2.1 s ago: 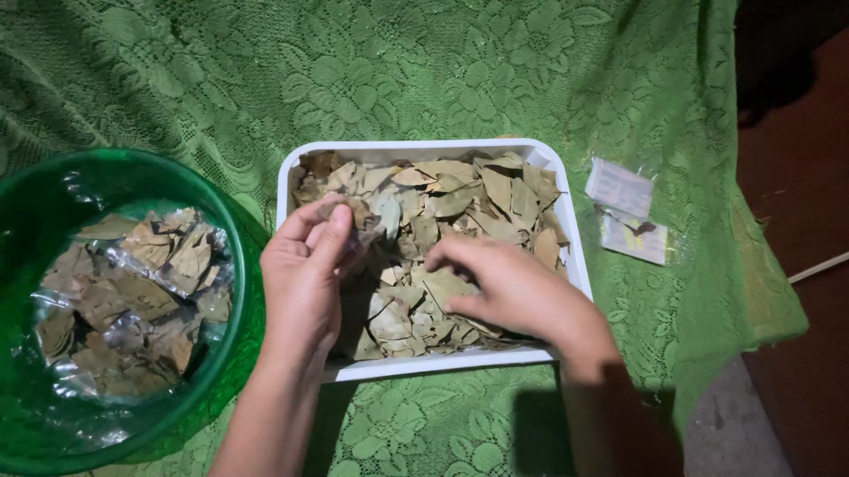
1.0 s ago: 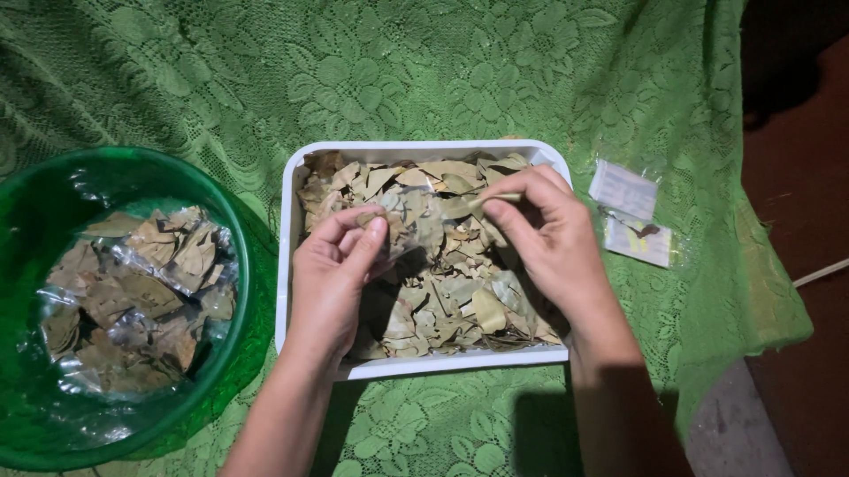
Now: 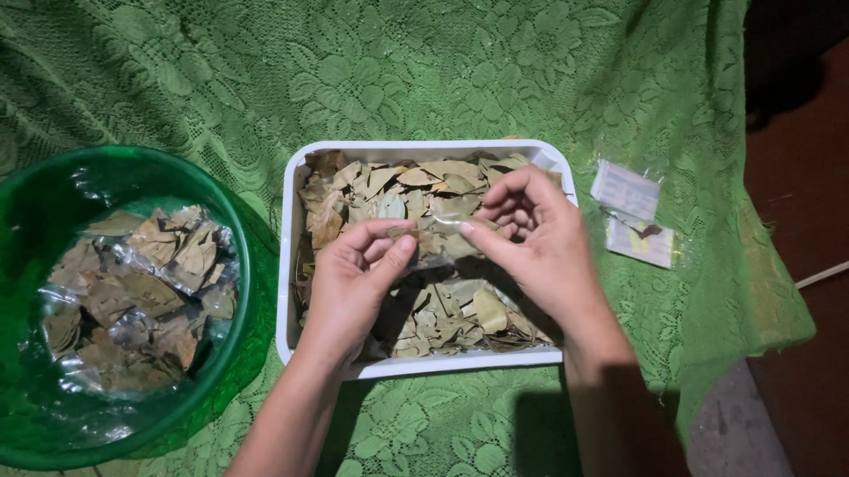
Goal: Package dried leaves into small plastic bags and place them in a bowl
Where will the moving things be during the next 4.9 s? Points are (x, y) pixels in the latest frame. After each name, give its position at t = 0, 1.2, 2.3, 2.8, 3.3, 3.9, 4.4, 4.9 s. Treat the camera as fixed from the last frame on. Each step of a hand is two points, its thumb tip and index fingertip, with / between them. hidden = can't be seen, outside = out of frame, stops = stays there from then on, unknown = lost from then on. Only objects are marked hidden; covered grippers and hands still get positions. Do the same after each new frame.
small clear plastic bag with leaves: (427, 244) (430, 245) (383, 227) (388, 227) (399, 225) (422, 231) (423, 234) (427, 237)
pale yellowish dried leaf: (490, 310) (490, 310) (474, 221) (474, 199) (487, 195) (493, 199) (469, 220) (454, 233)
left hand: (412, 236)/(411, 218) (415, 240)/(412, 218) (360, 212)/(359, 197) (365, 214)/(363, 199) (370, 216)/(368, 201) (398, 228)/(392, 205) stops
right hand: (467, 229)/(491, 199) (454, 249)/(459, 199) (487, 236)/(483, 208) (487, 216)/(485, 202) (487, 215)/(506, 177) (500, 211)/(504, 161) (474, 222)/(482, 196) (470, 223)/(477, 192)

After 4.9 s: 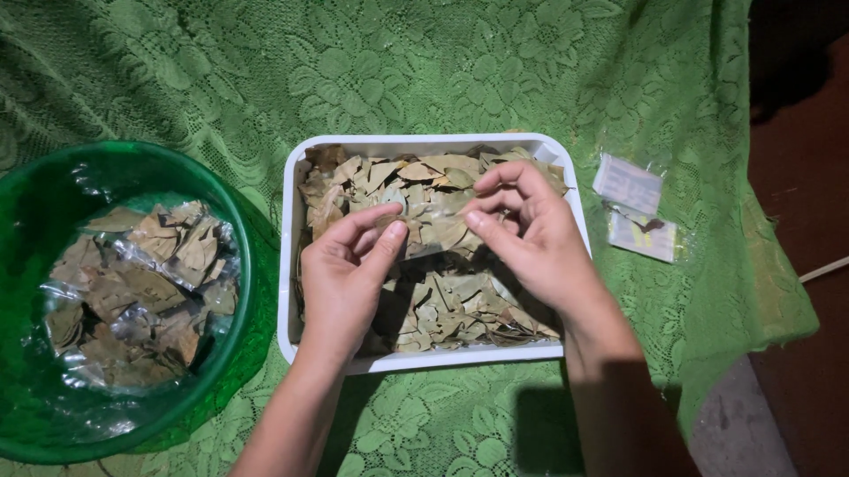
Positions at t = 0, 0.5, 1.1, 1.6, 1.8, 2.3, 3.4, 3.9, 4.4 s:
small clear plastic bag with leaves: (427, 232) (425, 237) (420, 242) (419, 242) (422, 238) (417, 235) (418, 236) (390, 210) (401, 221)
pale yellowish dried leaf: (454, 228) (430, 238) hidden hidden hidden hidden hidden hidden hidden
left hand: (400, 224)/(396, 200) (406, 227)/(402, 203) (402, 225)/(404, 205) (387, 221)/(414, 202) (380, 221)/(408, 200) (387, 224)/(410, 202) (398, 235)/(395, 193) (369, 210)/(368, 181) (383, 216)/(382, 186)
right hand: (470, 218)/(477, 187) (445, 231)/(470, 177) (445, 251)/(447, 186) (449, 237)/(455, 174) (472, 211)/(454, 175) (421, 237)/(441, 176) (433, 236)/(443, 196) (464, 239)/(460, 213) (486, 224)/(487, 207)

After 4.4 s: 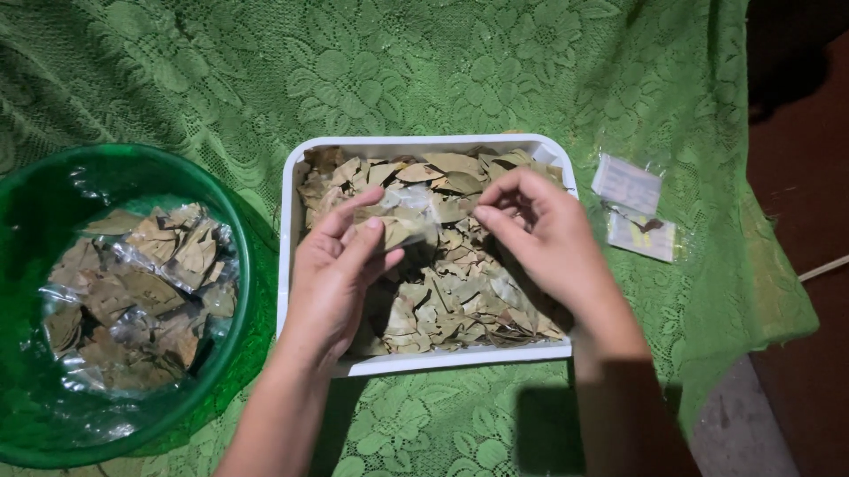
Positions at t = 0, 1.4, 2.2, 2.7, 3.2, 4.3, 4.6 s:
small clear plastic bag with leaves: (401, 223) (435, 245) (446, 248) (451, 259) (452, 258) (443, 248) (439, 250)
small green dried leaf: (454, 209) (454, 226) (456, 239) hidden hidden hidden hidden
left hand: (382, 218)/(381, 188) (420, 243)/(430, 213) (434, 252)/(444, 227) (446, 272)/(455, 233) (445, 268)/(453, 236) (437, 273)/(429, 227) (442, 281)/(433, 250)
right hand: (486, 226)/(487, 209) (462, 220)/(484, 166) (478, 239)/(468, 203) (458, 241)/(475, 232) (471, 247)/(465, 229) (466, 244)/(465, 213) (460, 246)/(457, 209)

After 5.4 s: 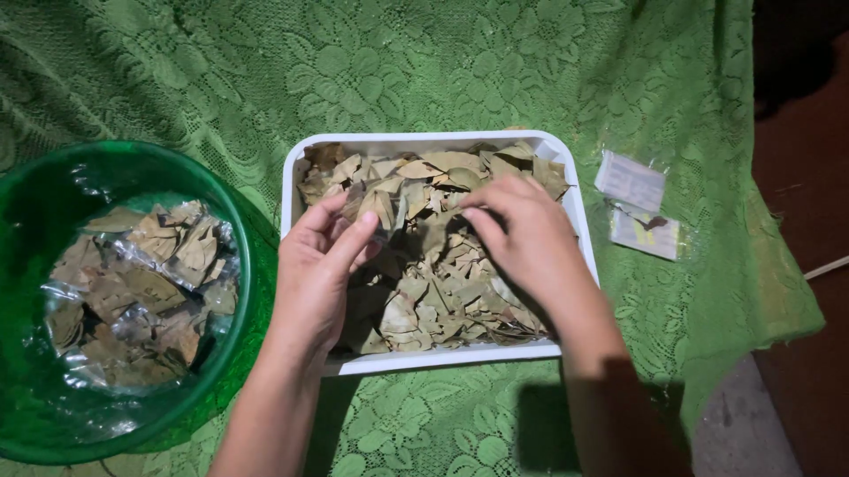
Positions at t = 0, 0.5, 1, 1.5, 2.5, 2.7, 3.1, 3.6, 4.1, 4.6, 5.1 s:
small clear plastic bag with leaves: (377, 208) (380, 207) (376, 206) (396, 208) (430, 223) (430, 222) (428, 224) (439, 230) (440, 234) (441, 238) (446, 240)
dark olive dried leaf: hidden hidden hidden (508, 204) (512, 182) (512, 183) (502, 191) (481, 208) (460, 228) hidden hidden
left hand: (373, 213)/(361, 193) (376, 213)/(365, 193) (368, 210)/(356, 193) (388, 216)/(377, 196) (416, 240)/(407, 211) (418, 240)/(409, 211) (418, 237)/(410, 209) (423, 247)/(411, 217) (424, 246)/(420, 215) (424, 251)/(410, 201) (433, 254)/(418, 214)
right hand: (469, 215)/(462, 208) (516, 186)/(514, 176) (499, 227)/(495, 213) (500, 217)/(502, 204) (501, 194)/(515, 164) (499, 195)/(514, 163) (500, 195)/(514, 170) (492, 207)/(507, 180) (481, 226)/(490, 171) (472, 228)/(482, 175) (469, 231)/(478, 163)

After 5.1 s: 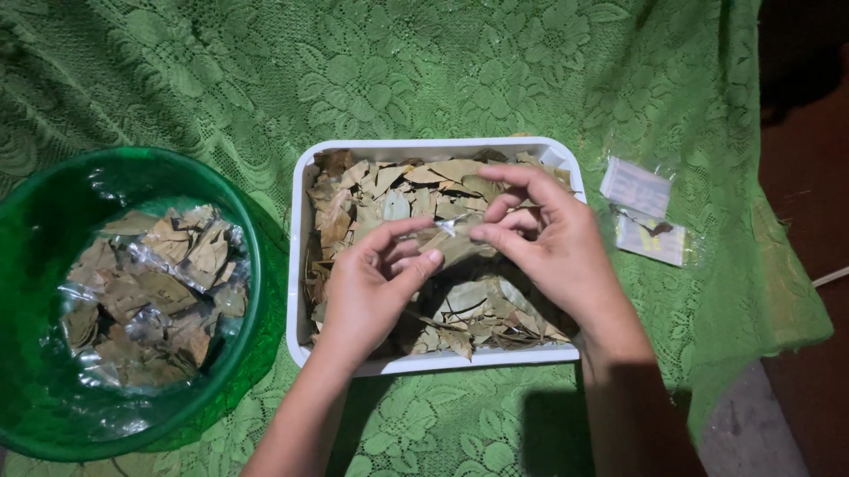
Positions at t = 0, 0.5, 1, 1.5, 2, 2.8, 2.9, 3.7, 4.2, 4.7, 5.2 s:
small clear plastic bag with leaves: (452, 244) (447, 238) (445, 245) (447, 241) (443, 236) (287, 221) (137, 231) (152, 285) stops
small empty clear plastic bag: hidden hidden hidden hidden hidden (637, 187) (637, 187) (637, 179) (451, 254) (475, 252) (450, 255)
left hand: (439, 258)/(424, 219) (433, 252)/(426, 229) (434, 248)/(441, 234) (439, 247)/(446, 235) (443, 259)/(445, 240) (284, 200)/(249, 167) (170, 207)/(134, 174) (411, 230)/(397, 204) (427, 231)/(442, 211) (441, 256)/(457, 252) (437, 245)/(440, 241)
right hand: (475, 236)/(484, 169) (470, 229)/(479, 163) (454, 245)/(455, 213) (453, 238)/(466, 188) (452, 252)/(452, 206) (515, 202)/(513, 152) (595, 182)/(600, 152) (613, 169)/(620, 146) (447, 253)/(432, 246) (475, 243)/(464, 221) (442, 222)/(450, 248)

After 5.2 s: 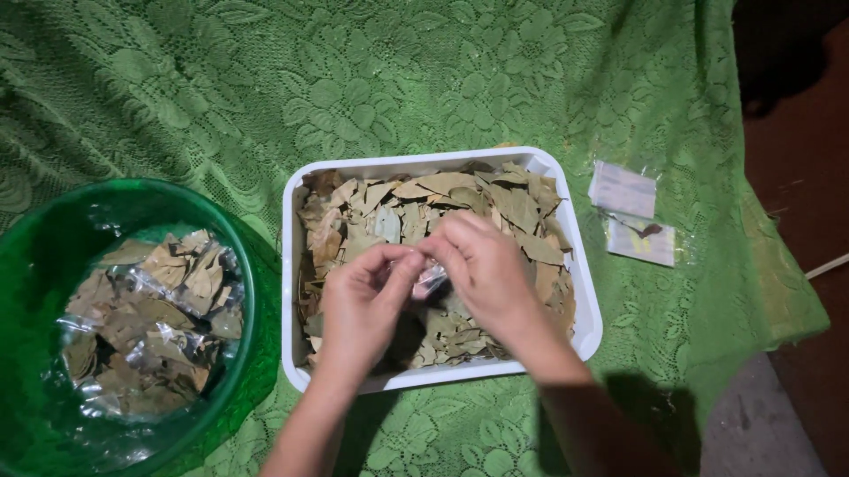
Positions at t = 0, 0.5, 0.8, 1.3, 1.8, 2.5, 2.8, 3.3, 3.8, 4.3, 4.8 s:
small empty clear plastic bag: (427, 276) (429, 267) (428, 273) (417, 261) (407, 273) (409, 264) (408, 267) (402, 271) (394, 249) (393, 254) (394, 258)
long green dried leaf: hidden hidden hidden hidden hidden hidden hidden hidden hidden (491, 227) (472, 238)
left hand: (421, 261)/(424, 257) (414, 253)/(418, 252) (422, 266)/(424, 255) (399, 254)/(394, 216) (403, 269)/(398, 229) (400, 267)/(372, 205) (426, 284)/(403, 220) (423, 288)/(400, 225) (404, 270)/(382, 215) stops
right hand: (425, 238)/(434, 264) (487, 208)/(449, 239) (432, 269)/(429, 279) (435, 249)/(408, 269) (409, 268)/(405, 295) (431, 254)/(401, 245) (429, 250)/(401, 239) (429, 251)/(398, 246) (502, 219)/(510, 186) (507, 223)/(496, 156) (492, 237)/(486, 214)

